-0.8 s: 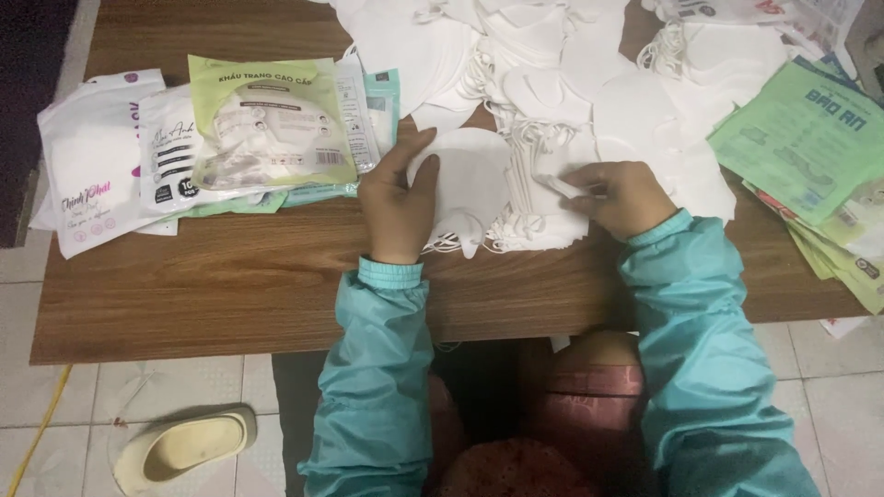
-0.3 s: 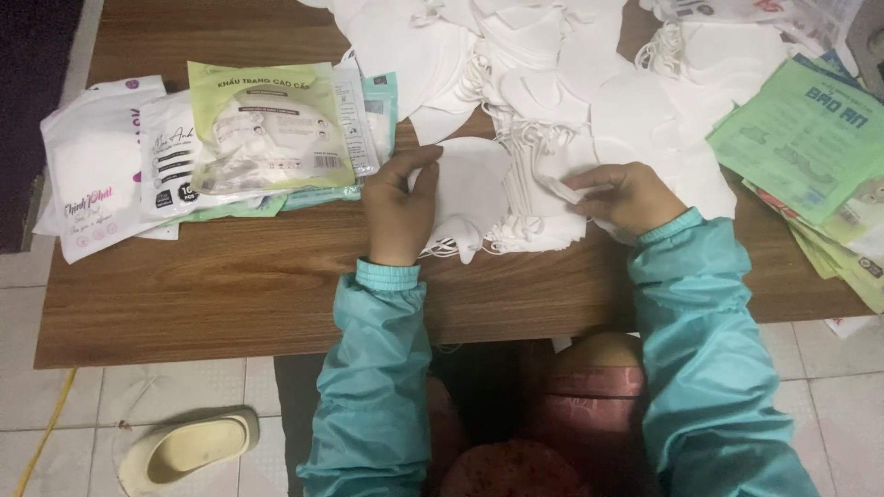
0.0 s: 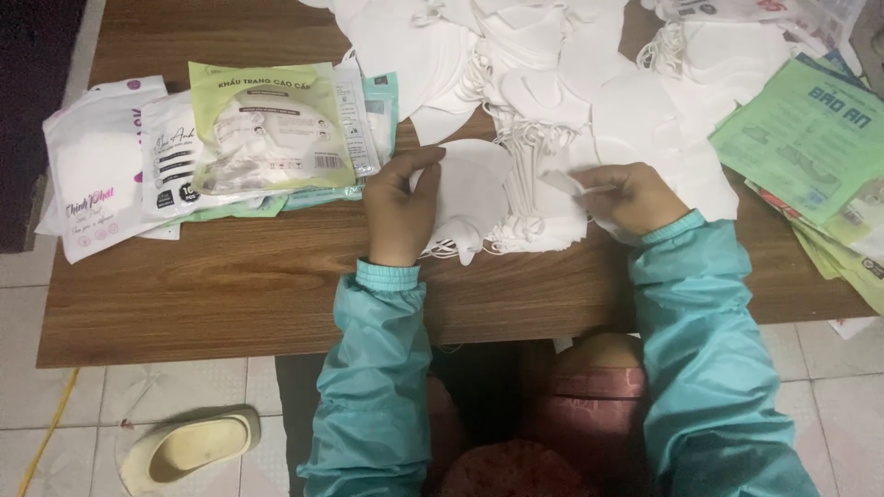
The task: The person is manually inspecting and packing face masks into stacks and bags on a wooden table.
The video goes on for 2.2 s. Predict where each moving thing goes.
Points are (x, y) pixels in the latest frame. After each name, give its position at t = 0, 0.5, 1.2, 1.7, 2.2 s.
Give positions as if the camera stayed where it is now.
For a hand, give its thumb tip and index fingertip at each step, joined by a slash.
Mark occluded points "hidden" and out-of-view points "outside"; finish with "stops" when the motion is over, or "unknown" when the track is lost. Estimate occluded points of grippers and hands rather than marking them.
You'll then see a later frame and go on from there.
white folded face mask: (566, 191) (546, 201) (481, 195) (458, 186) (458, 187)
stack of white face masks: (467, 192) (458, 181) (462, 179) (454, 178) (453, 179)
left hand: (430, 168)/(441, 151) (423, 162)/(433, 146) (440, 167)/(441, 148) (416, 155)/(414, 134) (415, 154)/(413, 134)
right hand: (578, 204)/(567, 181) (578, 160)/(570, 149) (546, 175)/(540, 158) (563, 210)/(546, 186) (566, 208)/(545, 180)

